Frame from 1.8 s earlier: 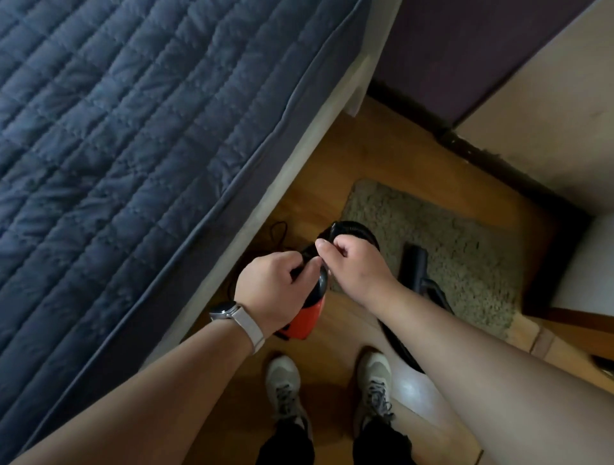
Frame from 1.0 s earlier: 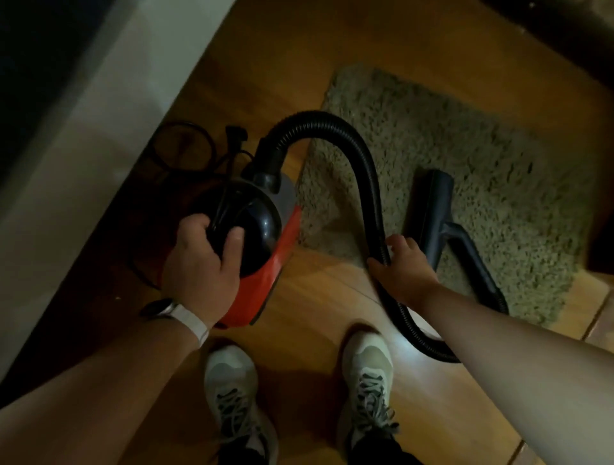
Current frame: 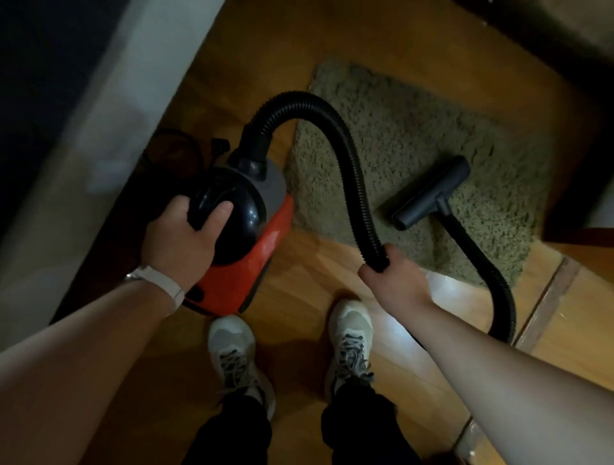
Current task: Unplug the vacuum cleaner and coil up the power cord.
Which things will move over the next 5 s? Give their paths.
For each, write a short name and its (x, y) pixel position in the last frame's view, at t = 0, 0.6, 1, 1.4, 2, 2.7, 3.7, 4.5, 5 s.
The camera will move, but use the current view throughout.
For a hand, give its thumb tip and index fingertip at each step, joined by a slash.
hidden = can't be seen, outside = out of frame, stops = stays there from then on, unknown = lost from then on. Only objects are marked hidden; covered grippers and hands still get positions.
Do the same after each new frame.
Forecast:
black power cord: (187, 144) outside hidden hidden hidden hidden hidden hidden hidden
right hand: (362, 268)/(374, 261) outside unknown

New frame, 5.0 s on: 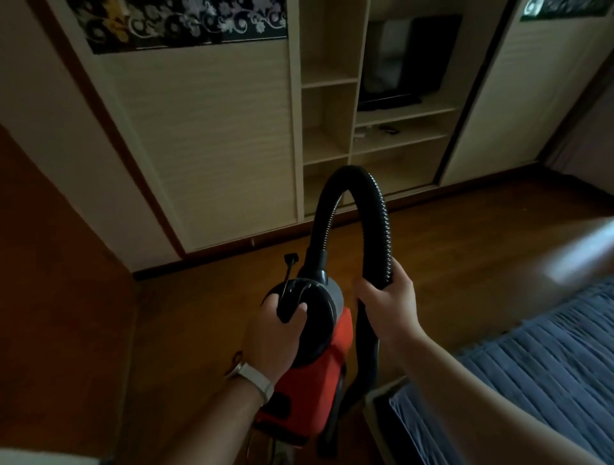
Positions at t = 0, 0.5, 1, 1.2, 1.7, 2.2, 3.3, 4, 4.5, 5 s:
red and black vacuum cleaner: (309, 357) (281, 230) (340, 185) (362, 167) (405, 138) (433, 114) (541, 102) outside outside outside
black vacuum hose with nozzle: (372, 201) (360, 132) (410, 112) (433, 98) (481, 81) (515, 67) outside outside outside outside
black power cord: (287, 276) (282, 178) (344, 146) (368, 131) (420, 109) (454, 92) (564, 80) outside outside outside
left hand: (302, 301)/(292, 316) (290, 199)/(280, 208) (348, 161)/(341, 166) (371, 146)/(364, 150) (417, 124)/(410, 125) (448, 104)/(439, 106) (557, 90)/(553, 91) outside outside outside
right hand: (358, 285)/(367, 282) (340, 196)/(346, 188) (389, 155)/(396, 151) (409, 142)/(417, 135) (453, 116)/(459, 107) (485, 96)/(490, 91) (604, 90)/(611, 88) outside outside outside

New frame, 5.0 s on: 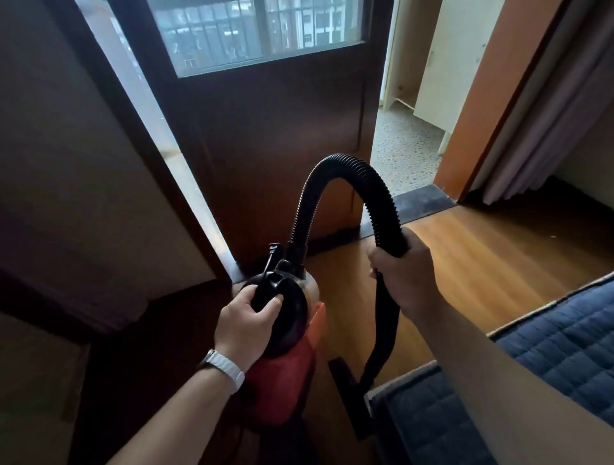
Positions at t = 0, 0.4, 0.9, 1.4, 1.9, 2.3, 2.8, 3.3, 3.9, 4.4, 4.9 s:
red and black vacuum cleaner: (283, 347) (298, 223) (346, 173) (415, 138) (464, 117) (505, 99) (560, 105) (604, 108) outside outside (587, 195)
black vacuum hose with nozzle: (376, 192) (367, 103) (425, 68) (515, 38) (566, 27) outside outside outside outside outside outside
black power cord: (270, 264) (308, 181) (360, 142) (427, 116) (485, 95) (537, 76) (586, 88) outside outside outside (594, 184)
left hand: (279, 295)/(274, 299) (309, 194)/(306, 195) (359, 150)/(357, 152) (427, 121)/(421, 123) (480, 102)/(475, 105) (527, 88)/(522, 89) (580, 93)/(575, 94) outside outside outside (594, 188)/(590, 186)
right hand: (370, 252)/(377, 250) (376, 174)/(381, 172) (421, 139)/(426, 139) (494, 109)/(500, 106) (553, 90)/(557, 89) (598, 77)/(602, 77) outside outside outside outside outside

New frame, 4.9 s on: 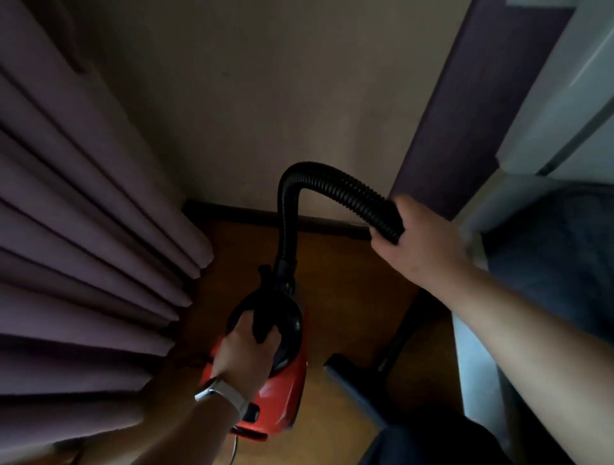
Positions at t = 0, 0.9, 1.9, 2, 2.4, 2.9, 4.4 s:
red and black vacuum cleaner: (273, 369) (283, 371) (270, 380) (267, 376) (261, 393) (254, 355) (239, 351)
black vacuum hose with nozzle: (350, 192) (319, 247) (317, 268) stops
black power cord: (265, 283) (207, 369) outside outside outside outside outside
left hand: (274, 327)/(261, 312) (285, 330)/(279, 317) (208, 396)/(208, 382) (205, 398)/(207, 391) (196, 377)/(201, 372) (183, 364)/(208, 374) (155, 359)/(167, 365)
right hand: (371, 229)/(381, 210) (349, 255)/(362, 226) (274, 383)/(269, 367) (276, 380)/(271, 367) (271, 384)/(279, 368) (265, 338)/(286, 325) (249, 326)/(278, 316)

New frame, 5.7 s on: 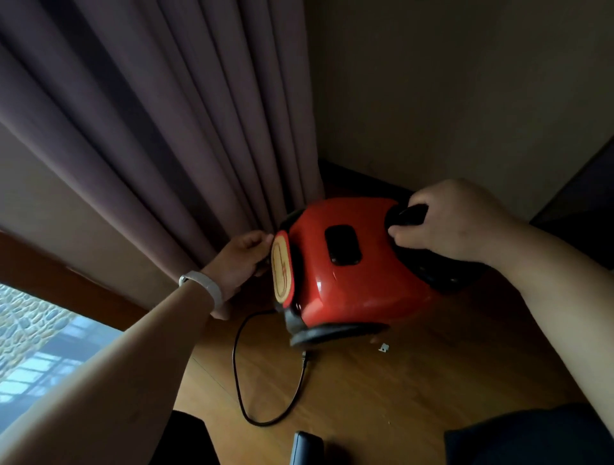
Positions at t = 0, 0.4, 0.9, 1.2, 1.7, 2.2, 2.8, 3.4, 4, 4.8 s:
red and black vacuum cleaner: (360, 264) (380, 220) (369, 268) (365, 273) (378, 223) (384, 253) (364, 257) (377, 234) (385, 222) (342, 269)
black power cord: (236, 369) (240, 373) (222, 376) (226, 384) (223, 383) (299, 371) (279, 371) (315, 361) (321, 344) (275, 319)
left hand: (273, 239)/(274, 255) (299, 255)/(297, 257) (325, 289)/(304, 278) (293, 252)/(274, 263) (289, 266)/(293, 273) (347, 264)/(345, 269) (273, 239)/(282, 245) (295, 267)/(291, 274) (339, 278)/(337, 285) (261, 248)/(270, 254)
right hand: (385, 230)/(414, 232) (406, 198)/(431, 206) (369, 250)/(409, 245) (376, 252)/(414, 248) (405, 196)/(432, 207) (387, 229)/(425, 231) (382, 230)/(413, 228) (398, 206)/(431, 216) (398, 196)/(431, 209) (356, 244)/(395, 247)

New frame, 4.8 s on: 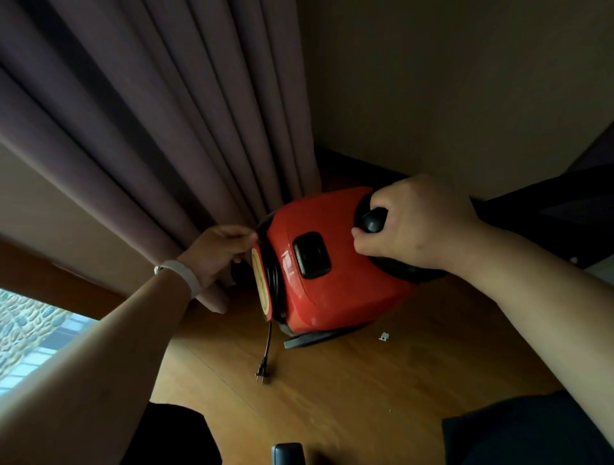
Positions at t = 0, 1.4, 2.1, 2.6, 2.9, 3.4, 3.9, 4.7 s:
red and black vacuum cleaner: (338, 259) (358, 239) (340, 237) (349, 223) (354, 223) (350, 215) (350, 222) (364, 262)
black power cord: (271, 312) (273, 230) (224, 277) (237, 283) (247, 294) (244, 297) (250, 291) (313, 317)
left hand: (254, 239)/(263, 245) (270, 222)/(268, 216) (244, 222)/(258, 218) (265, 206)/(276, 210) (279, 215)/(286, 207) (290, 230)/(272, 190) (286, 255)/(274, 222) (313, 311)/(322, 302)
right hand: (352, 232)/(393, 235) (369, 217)/(408, 220) (360, 206)/(406, 216) (372, 183)/(404, 198) (374, 186)/(410, 205) (372, 181)/(406, 199) (372, 185)/(403, 203) (359, 241)/(388, 246)

